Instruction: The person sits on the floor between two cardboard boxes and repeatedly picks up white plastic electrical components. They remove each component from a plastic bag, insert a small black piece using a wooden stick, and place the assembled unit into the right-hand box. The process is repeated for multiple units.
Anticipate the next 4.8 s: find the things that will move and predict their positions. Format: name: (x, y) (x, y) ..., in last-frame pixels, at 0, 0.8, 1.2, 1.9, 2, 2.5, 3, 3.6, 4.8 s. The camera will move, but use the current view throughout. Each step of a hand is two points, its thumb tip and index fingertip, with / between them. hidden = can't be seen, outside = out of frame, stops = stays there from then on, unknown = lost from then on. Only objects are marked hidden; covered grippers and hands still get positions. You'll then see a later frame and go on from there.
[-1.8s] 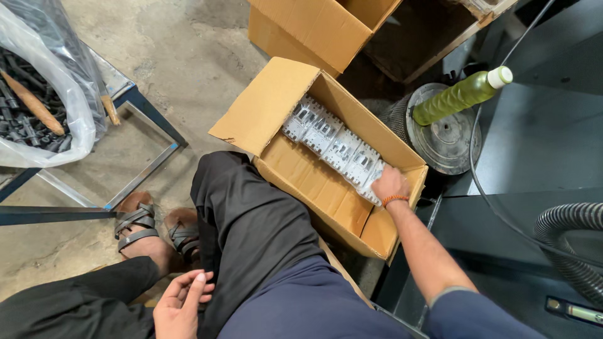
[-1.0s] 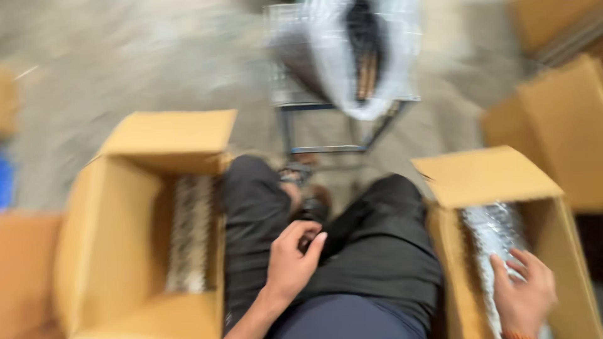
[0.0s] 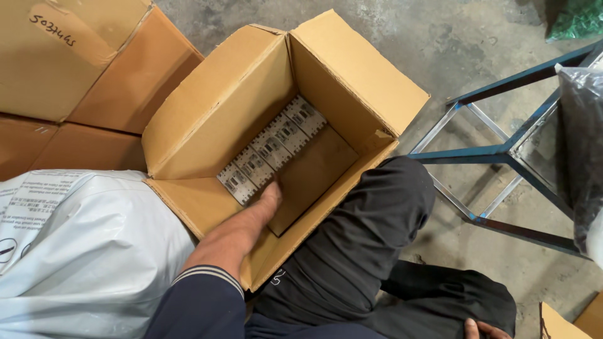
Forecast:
white electrical component: (254, 167) (259, 159) (249, 164) (436, 193) (533, 276) outside outside outside outside
small clear plastic bag: (254, 167) (258, 159) (248, 163) (426, 180) (524, 260) outside outside outside (432, 284)
left hand: (266, 195)/(267, 190) (257, 159)/(257, 159) (254, 161)/(250, 165) (411, 261)/(434, 248) outside outside outside/(485, 331) (466, 306)/(472, 316) (456, 283)/(451, 246)
right hand: (468, 303)/(480, 310) (487, 327)/(495, 334) outside outside/(484, 309) outside/(496, 307) outside outside outside outside

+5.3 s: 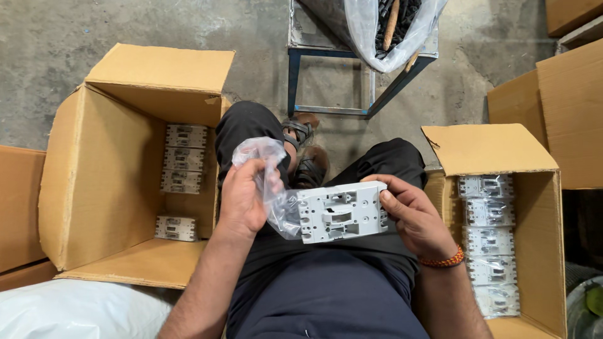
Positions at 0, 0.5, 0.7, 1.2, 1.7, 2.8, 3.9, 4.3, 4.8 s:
white electrical component: (343, 212) (330, 222) (319, 196) (289, 163) (292, 162) (308, 160) (311, 164) (311, 164) (313, 171)
small clear plastic bag: (269, 181) (296, 259) (297, 236) (292, 208) (295, 208) (313, 206) (313, 211) (312, 210) (308, 213)
small black plastic piece: hidden hidden hidden hidden (367, 8) (354, 186) (330, 180) (323, 179) (326, 186)
left hand: (265, 159)/(270, 148) (326, 227)/(342, 186) (313, 202)/(325, 166) (286, 156)/(296, 142) (293, 158)/(300, 142) (307, 157)/(309, 141) (296, 144)/(311, 145) (303, 149)/(313, 144) (315, 164)/(318, 150)
right hand: (381, 193)/(362, 183) (350, 188)/(334, 179) (344, 155)/(339, 140) (358, 15)/outside (367, 12)/outside (345, 191)/(346, 184) (337, 181)/(337, 175) (331, 184)/(331, 176) (333, 189)/(333, 186)

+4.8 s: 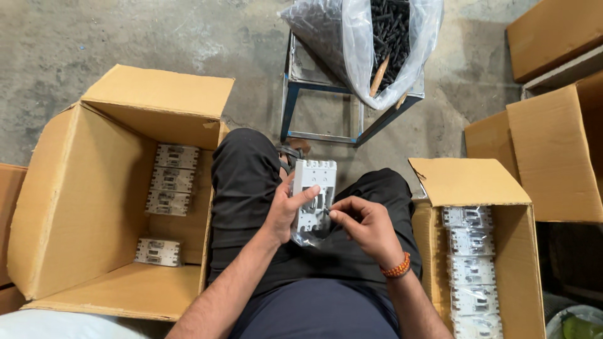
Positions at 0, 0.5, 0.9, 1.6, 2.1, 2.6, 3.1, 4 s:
white electrical component: (315, 196) (310, 188) (306, 185) (310, 185) (310, 188) (313, 190) (315, 190) (319, 191)
pointed wooden stick tool: (379, 76) (379, 76) (382, 63) (368, 198) (362, 203) (359, 218) (350, 220) (347, 229)
left hand: (317, 189)/(319, 175) (307, 176)/(310, 167) (304, 173)/(307, 164) (309, 177)/(311, 166) (309, 178)/(310, 167) (317, 185)/(313, 167) (322, 193)/(318, 173) (324, 197)/(321, 173)
right hand: (333, 214)/(332, 211) (370, 134)/(371, 134) (375, 82)/(382, 84) (380, 196)/(380, 188) (364, 202)/(369, 193) (361, 222)/(361, 210) (353, 228)/(351, 212) (358, 232)/(342, 239)

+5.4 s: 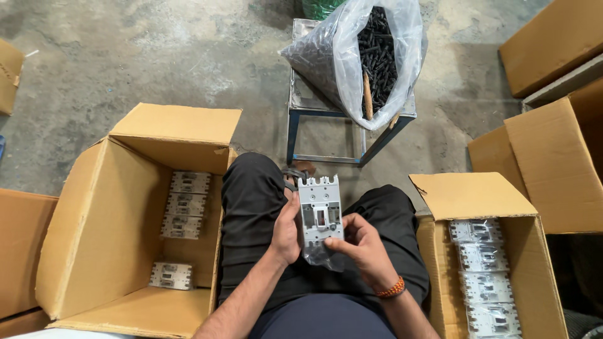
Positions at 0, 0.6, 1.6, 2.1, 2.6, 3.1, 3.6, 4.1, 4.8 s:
white electrical component: (320, 211) (383, 232) (365, 249) (350, 249) (387, 244) (364, 241) (369, 234) (355, 224) (356, 231)
small clear plastic bag: (325, 256) (305, 223) (348, 213) (339, 218) (332, 215) (323, 200) (316, 206) (338, 210) (358, 230)
left hand: (295, 196)/(313, 193) (292, 197)/(287, 184) (307, 202)/(287, 190) (329, 210)/(323, 207) (323, 204)/(318, 205) (321, 205)/(318, 203) (351, 222)/(344, 226) (355, 227)/(354, 223) (350, 231)/(349, 231)
right hand: (329, 242)/(335, 229) (400, 250)/(407, 221) (374, 251)/(379, 231) (347, 263)/(348, 243) (396, 259)/(407, 239) (382, 263)/(390, 240) (382, 248)/(389, 234) (377, 246)/(379, 224) (375, 268)/(372, 217)

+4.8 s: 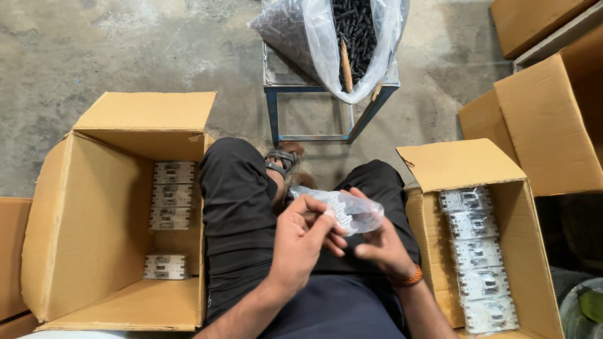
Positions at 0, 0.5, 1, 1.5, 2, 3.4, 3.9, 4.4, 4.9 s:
white electrical component: (337, 212) (340, 211) (332, 242) (428, 227) (419, 208) hidden hidden hidden (425, 224)
small clear plastic bag: (339, 211) (340, 203) (332, 242) (429, 226) (419, 208) hidden hidden hidden (425, 224)
bagged white electrical component: (165, 266) (165, 266) (165, 266) (165, 266) (165, 266) (167, 276) (163, 267) (153, 194) (280, 235)
left hand: (331, 213)/(329, 212) (343, 251)/(344, 213) (317, 236)/(311, 220) (268, 201)/(260, 190) (256, 195)/(251, 195) (193, 270)/(192, 268) (189, 270)/(190, 262) (158, 206)/(126, 178) (256, 227)/(253, 217)
right hand: (358, 248)/(354, 196) (330, 217)/(316, 216) (323, 242)/(318, 228) (460, 224)/(446, 215) (421, 213)/(426, 211) (374, 192)/(385, 197) (383, 193)/(391, 198) (376, 205)/(379, 204) (311, 224)/(305, 208)

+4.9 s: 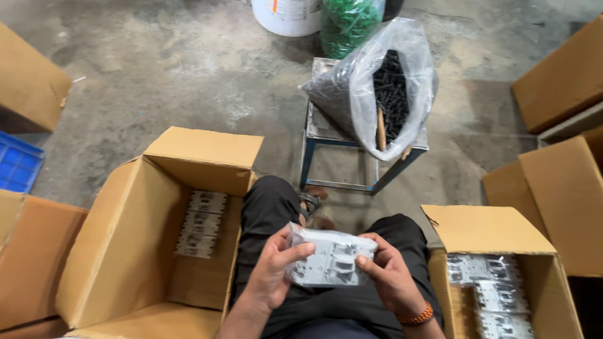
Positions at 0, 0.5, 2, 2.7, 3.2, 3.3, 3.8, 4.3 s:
bagged white electrical component: (330, 259) (359, 262) (340, 246) (353, 249) (344, 260) (342, 258) (336, 254) (340, 260)
left hand: (314, 246)/(310, 237) (310, 247)/(299, 241) (316, 233)/(328, 223) (319, 231)/(327, 227) (311, 224)/(321, 238) (305, 221)/(315, 239) (296, 220)/(309, 235) (303, 218)/(316, 236)
right hand: (359, 254)/(353, 240) (389, 250)/(381, 232) (370, 269)/(362, 265) (378, 265)/(378, 256) (400, 258)/(372, 244) (401, 264)/(373, 248) (382, 284)/(378, 261) (410, 273)/(392, 265)

